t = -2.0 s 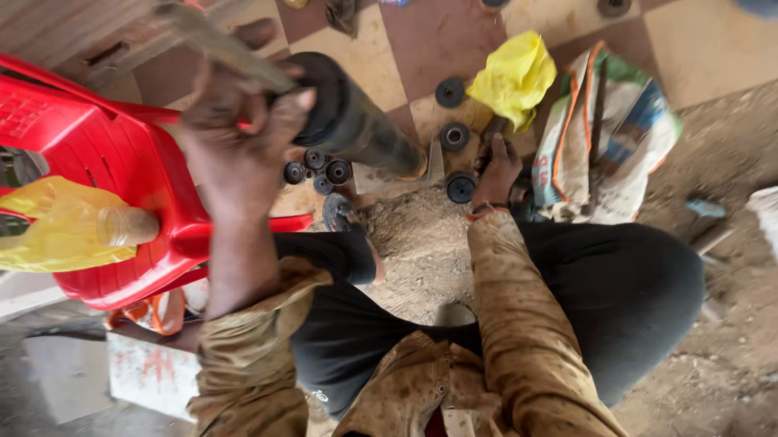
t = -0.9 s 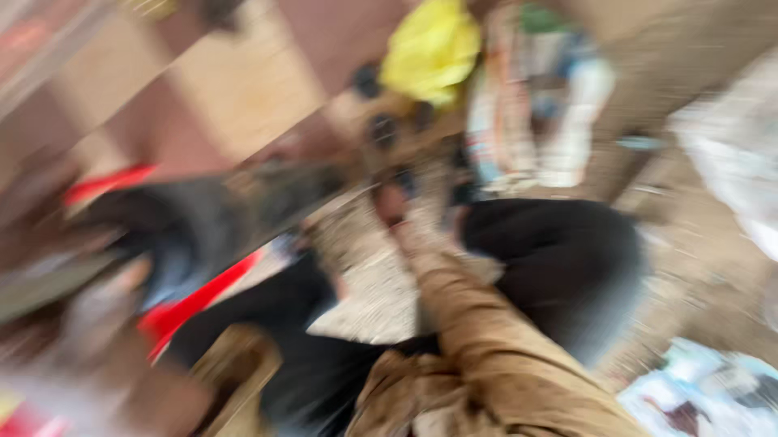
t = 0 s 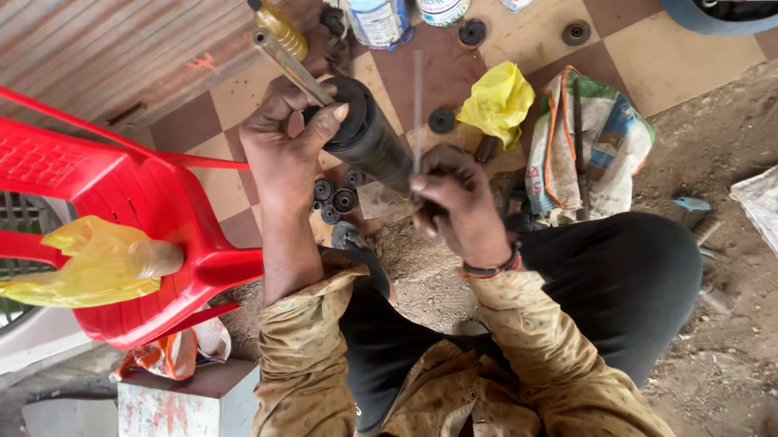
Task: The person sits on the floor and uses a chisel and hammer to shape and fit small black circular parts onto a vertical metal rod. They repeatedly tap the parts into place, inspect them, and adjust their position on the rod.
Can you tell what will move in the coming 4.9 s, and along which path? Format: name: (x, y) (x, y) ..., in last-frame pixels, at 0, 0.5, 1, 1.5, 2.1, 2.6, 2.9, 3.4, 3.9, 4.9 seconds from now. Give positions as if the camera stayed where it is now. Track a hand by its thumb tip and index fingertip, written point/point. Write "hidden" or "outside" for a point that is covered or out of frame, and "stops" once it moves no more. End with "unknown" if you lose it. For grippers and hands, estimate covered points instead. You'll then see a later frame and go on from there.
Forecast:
black cylindrical rotor with metal shaft: (362, 131) (357, 126) (349, 124) (349, 120) (350, 120) (352, 120) (352, 119) (363, 125) (367, 112) (378, 125)
thin metal blade: (417, 119) (377, 126) (369, 139) (380, 116) (379, 123) (377, 125) (373, 122) (413, 106) (422, 104) (388, 125)
left hand: (343, 113)/(327, 98) (345, 109)/(328, 95) (331, 104)/(315, 89) (328, 110)/(316, 95) (328, 108)/(313, 95) (331, 106)/(313, 98) (330, 106)/(313, 99) (323, 104)/(300, 74) (326, 100)/(320, 81) (315, 103)/(306, 89)
right hand: (418, 176)/(421, 181) (388, 191)/(393, 189) (380, 188)/(375, 181) (387, 177)/(380, 168) (391, 184)/(384, 173) (387, 182)/(379, 173) (381, 184)/(377, 176) (415, 173)/(411, 165) (428, 172)/(423, 167) (398, 191)/(400, 192)

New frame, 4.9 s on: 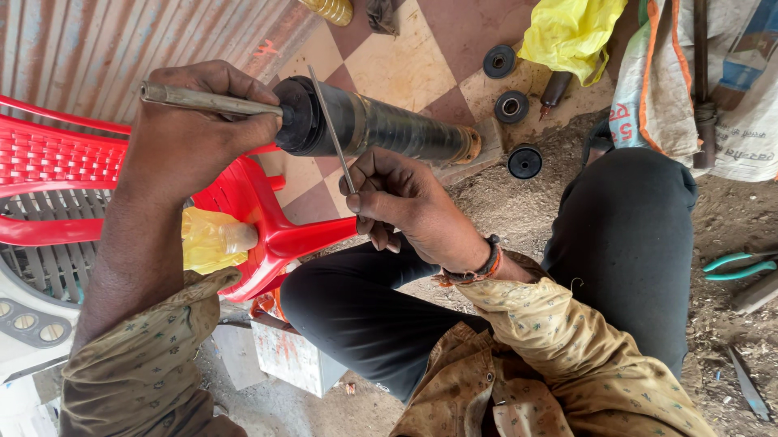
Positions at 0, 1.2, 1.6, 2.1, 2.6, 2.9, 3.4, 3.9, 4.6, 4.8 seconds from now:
black cylindrical rotor with metal shaft: (346, 124) (357, 127) (363, 124) (367, 121) (357, 130) (359, 129) (352, 132) stops
thin metal blade: (333, 134) (329, 139) (387, 82) (388, 75) (349, 95) (347, 96) (329, 111) (326, 143) (333, 128) (336, 116)
left hand: (273, 120)/(265, 107) (268, 126)/(255, 117) (261, 133)/(249, 113) (273, 134)/(259, 110) (264, 141)/(252, 122) (268, 137)/(250, 119) (264, 142)/(245, 129) (264, 144)/(248, 135) stops
right hand: (353, 200)/(359, 198) (340, 197)/(339, 206) (371, 155)/(368, 165) (374, 151)/(376, 162) (348, 179)/(357, 188) (347, 182)/(348, 188) (337, 197)/(338, 202) (336, 205)/(340, 212) (343, 195)/(344, 206) (346, 192)/(347, 201)

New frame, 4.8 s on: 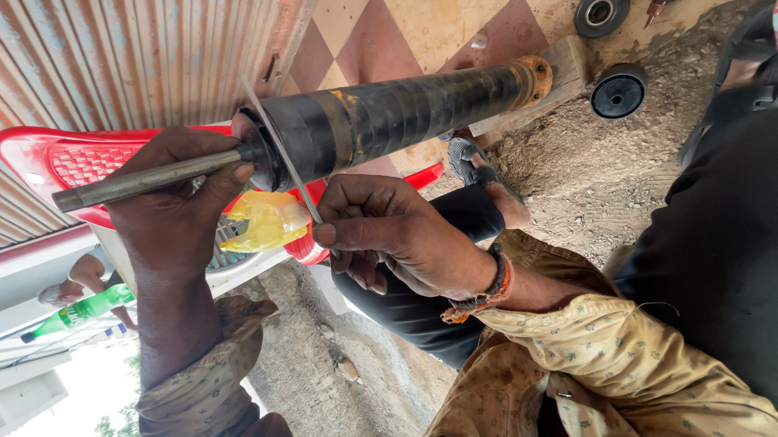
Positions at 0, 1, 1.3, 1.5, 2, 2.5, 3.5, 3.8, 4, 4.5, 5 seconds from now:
black cylindrical rotor with metal shaft: (349, 126) (333, 133) (336, 134) (314, 151) (253, 158) (242, 166) (288, 114) (284, 119) (286, 128) (284, 132) (304, 107)
thin metal blade: (282, 152) (410, 56) (604, 15) (658, 26) (687, 27) (707, 4) stops
black ring with metal centre: (599, 15) (599, 15) (599, 15) (599, 15) (599, 15) (599, 15) (82, 23) (213, 53) (288, 46) (317, 17) (303, 26)
left hand: (246, 166)/(226, 161) (242, 170)/(220, 149) (249, 163)/(222, 146) (240, 165)/(225, 154) (248, 168)/(238, 157) (289, 188)/(224, 153) (341, 144)/(227, 81) (329, 145)/(222, 76) (320, 149)/(221, 78) (313, 155)/(218, 80) (353, 139)/(241, 68)
right hand: (325, 233)/(332, 237) (415, 113)/(411, 120) (552, 44)/(553, 54) (606, 40)/(607, 47) (657, 53)/(690, 34) (564, 43)/outside (52, 253)/outside (198, 202)/outside (257, 176)/(19, 88) (289, 156)/(88, 33) (321, 191)/(168, 156)

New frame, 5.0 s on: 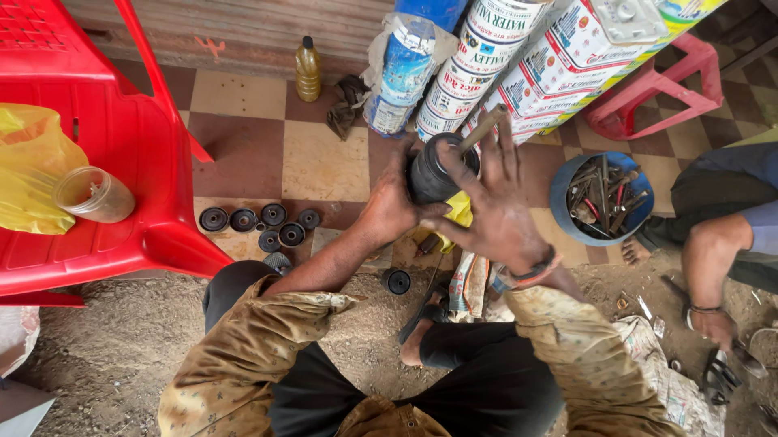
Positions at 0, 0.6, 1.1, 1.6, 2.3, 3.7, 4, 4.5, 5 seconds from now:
black cylindrical rotor with metal shaft: (432, 180) (423, 178) (397, 204) (452, 156) (435, 198) (441, 195) (451, 198) (444, 200) (452, 201)
black ring with metal centre: (447, 158) (428, 159) (425, 164) (430, 165) (436, 166) (436, 165) (437, 166) (435, 169) (446, 174)
left hand: (447, 212)/(407, 131) (439, 208)/(406, 136) (423, 179)/(389, 95) (437, 87)/(442, 42) (435, 174)/(434, 151) (441, 167)/(434, 152) (442, 167)/(441, 152) (440, 170)/(436, 146) (438, 176)/(409, 142)
right hand: (434, 221)/(455, 145) (412, 203)/(419, 133) (582, 149)/(525, 95) (544, 100)/(508, 44) (441, 217)/(471, 165) (438, 220)/(471, 168) (492, 190)/(479, 168) (519, 194)/(491, 177) (466, 217)/(467, 213)

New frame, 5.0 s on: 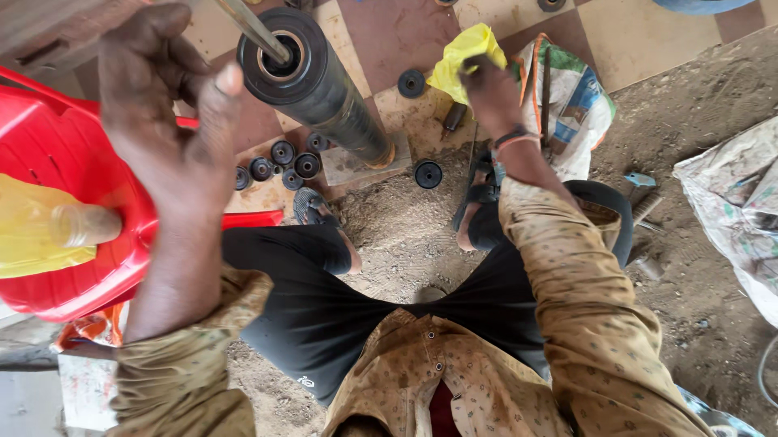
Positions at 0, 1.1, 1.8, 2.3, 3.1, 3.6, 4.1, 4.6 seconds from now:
black cylindrical rotor with metal shaft: (319, 95) (288, 79) (290, 69) (296, 68) (262, 83) (291, 108) (303, 114) (313, 107)
black ring with metal centre: (281, 56) (279, 49) (281, 41) (286, 38) hidden hidden hidden hidden
black disc cap: hidden (419, 77) outside outside outside (250, 58) (300, 32) (265, 62)
left hand: (247, 75)/(185, 35) (354, 100)/(200, 20) (354, 93)/(206, 15) (358, 93)/(211, 15) (328, 93)/(167, 7) (265, 51)/(252, 49) (271, 75)/(252, 47) (245, 84)/(222, 66)
right hand: (455, 66)/(459, 58) (419, 63)/(418, 62) outside outside outside (447, 70)/(433, 70) (399, 125)/(386, 138) (411, 107)/(403, 122)

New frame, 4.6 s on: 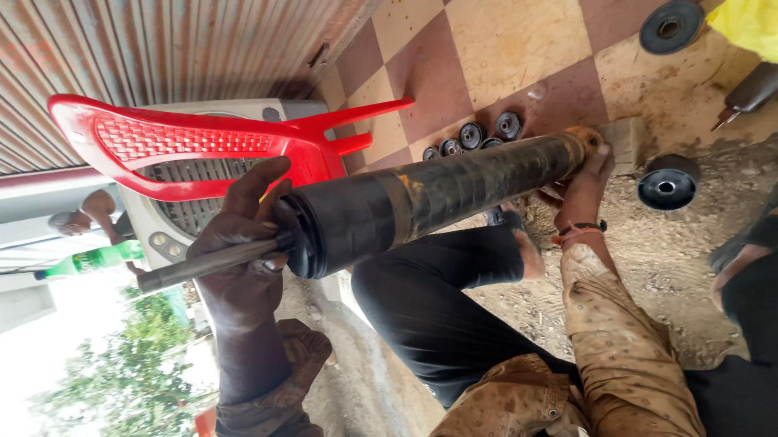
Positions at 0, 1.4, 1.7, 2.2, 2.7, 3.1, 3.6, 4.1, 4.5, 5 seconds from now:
black cylindrical rotor with metal shaft: (401, 204) (398, 198) (395, 198) (394, 201) (393, 201) (393, 200) (395, 203) (393, 202) (391, 200) (385, 216)
black disc cap: (295, 237) (284, 224) (283, 227) (282, 233) (282, 232) (285, 232) (284, 235) (280, 233) (282, 231) (288, 241)
left hand: (280, 262)/(275, 235) (264, 248)/(258, 215) (265, 250)/(259, 217) (264, 254)/(258, 224) (265, 254)/(259, 223) (265, 255)/(259, 223) (264, 259)/(257, 224) (263, 260)/(255, 224) (264, 251)/(254, 222) (268, 255)/(264, 214)
right hand: (620, 112)/(618, 119) (609, 98)/(632, 114) (606, 100)/(629, 111) (603, 98)/(627, 113) (605, 97)/(628, 116) (605, 95)/(629, 109) (607, 93)/(632, 107) (604, 97)/(628, 112) (604, 103)/(600, 112) (642, 164)/(675, 164)

